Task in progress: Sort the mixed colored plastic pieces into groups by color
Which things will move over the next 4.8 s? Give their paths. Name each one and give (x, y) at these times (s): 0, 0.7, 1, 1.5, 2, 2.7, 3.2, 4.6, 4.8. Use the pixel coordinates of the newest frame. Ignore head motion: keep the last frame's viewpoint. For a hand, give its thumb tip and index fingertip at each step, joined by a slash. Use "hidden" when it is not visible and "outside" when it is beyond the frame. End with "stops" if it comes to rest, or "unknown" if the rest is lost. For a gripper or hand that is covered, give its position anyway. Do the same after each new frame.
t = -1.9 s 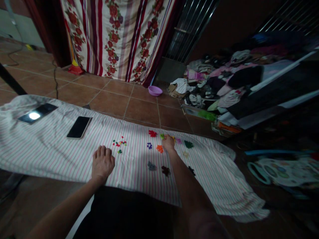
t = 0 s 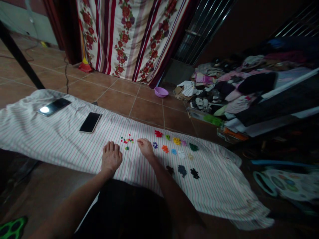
small yellow plastic piece: (133, 142) (132, 142) (133, 142) (144, 141) (168, 139) (171, 137) (172, 138) hidden hidden
right hand: (140, 143)/(136, 142) (132, 143)/(132, 143) (134, 143)/(132, 144) (143, 142)/(142, 141) (167, 140)/(166, 138) (171, 139)/(168, 137) (171, 139)/(168, 136) (134, 143)/(132, 139) (134, 142)/(132, 141)

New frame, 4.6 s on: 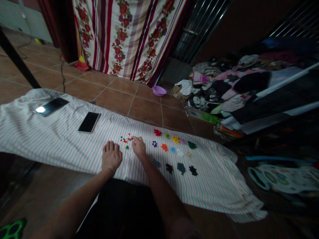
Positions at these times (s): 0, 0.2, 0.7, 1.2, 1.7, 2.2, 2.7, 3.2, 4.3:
small red plastic piece: (132, 139) (133, 140) (140, 138) (156, 132) (157, 133) hidden hidden hidden hidden
small red plastic piece: (129, 134) (129, 134) (129, 134) (129, 134) (129, 134) (129, 134) (129, 134) (129, 133) (149, 131)
right hand: (134, 142)/(132, 138) (134, 141)/(132, 140) (141, 140)/(138, 138) (157, 134)/(155, 133) (158, 134)/(156, 133) (156, 134)/(153, 133) (139, 134)/(136, 132) (131, 135)/(127, 134) (149, 133)/(147, 132)

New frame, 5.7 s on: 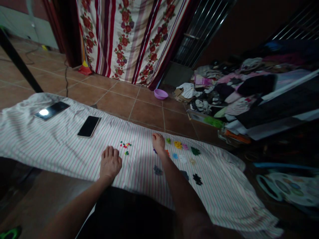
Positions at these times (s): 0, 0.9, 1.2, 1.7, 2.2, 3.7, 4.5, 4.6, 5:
small red plastic piece: (131, 145) (129, 144) (129, 144) (130, 144) (135, 141) (157, 136) hidden hidden hidden
left hand: (118, 156)/(117, 153) (118, 156)/(117, 152) (118, 156)/(117, 152) (117, 153)/(117, 147) stops
right hand: (154, 137)/(151, 136) (129, 145)/(128, 144) (130, 145)/(128, 144) (131, 146)/(129, 145) (135, 144)/(132, 142) (157, 137)/(155, 136) (147, 139)/(143, 138) (146, 139)/(142, 136) (149, 138)/(146, 133)

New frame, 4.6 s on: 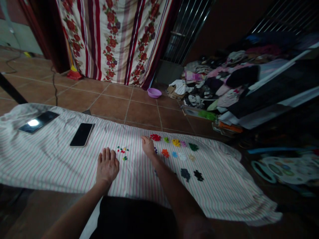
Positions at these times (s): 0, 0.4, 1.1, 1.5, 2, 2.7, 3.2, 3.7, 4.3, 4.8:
small red plastic piece: (124, 152) (124, 152) (124, 152) (124, 152) (123, 151) (131, 146) (150, 139) (157, 138) (157, 139) hidden
right hand: (143, 140)/(139, 138) (146, 139)/(143, 134) (147, 139)/(143, 136) (130, 146)/(126, 145) (124, 151)/(122, 152) (130, 147)/(130, 147) (151, 140)/(149, 139) (157, 138)/(155, 137) (156, 139)/(154, 138) (137, 142)/(134, 142)

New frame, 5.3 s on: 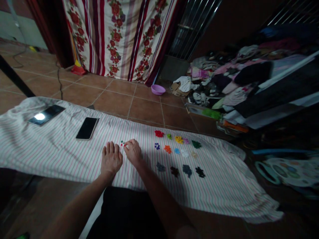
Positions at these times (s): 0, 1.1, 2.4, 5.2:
small red plastic piece: (124, 145) (131, 144) (157, 133) hidden
right hand: (125, 146)/(124, 146) (130, 145)/(129, 143) (156, 132)/(154, 132) (133, 156)/(131, 154)

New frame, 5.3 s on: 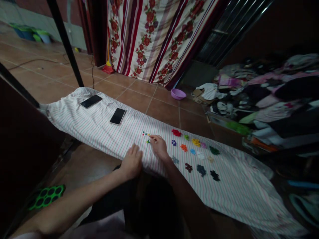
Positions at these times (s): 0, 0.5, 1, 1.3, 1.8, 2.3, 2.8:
small red plastic piece: (143, 134) (145, 134) (149, 134) (166, 133) (180, 134) (179, 134) hidden
left hand: (145, 163)/(147, 157) (139, 139)/(137, 132) stops
right hand: (151, 139)/(149, 138) (144, 135)/(144, 135) (149, 135)/(147, 134) (166, 135)/(164, 132) (180, 134)/(178, 133) (180, 134)/(177, 132) (155, 133)/(152, 131)

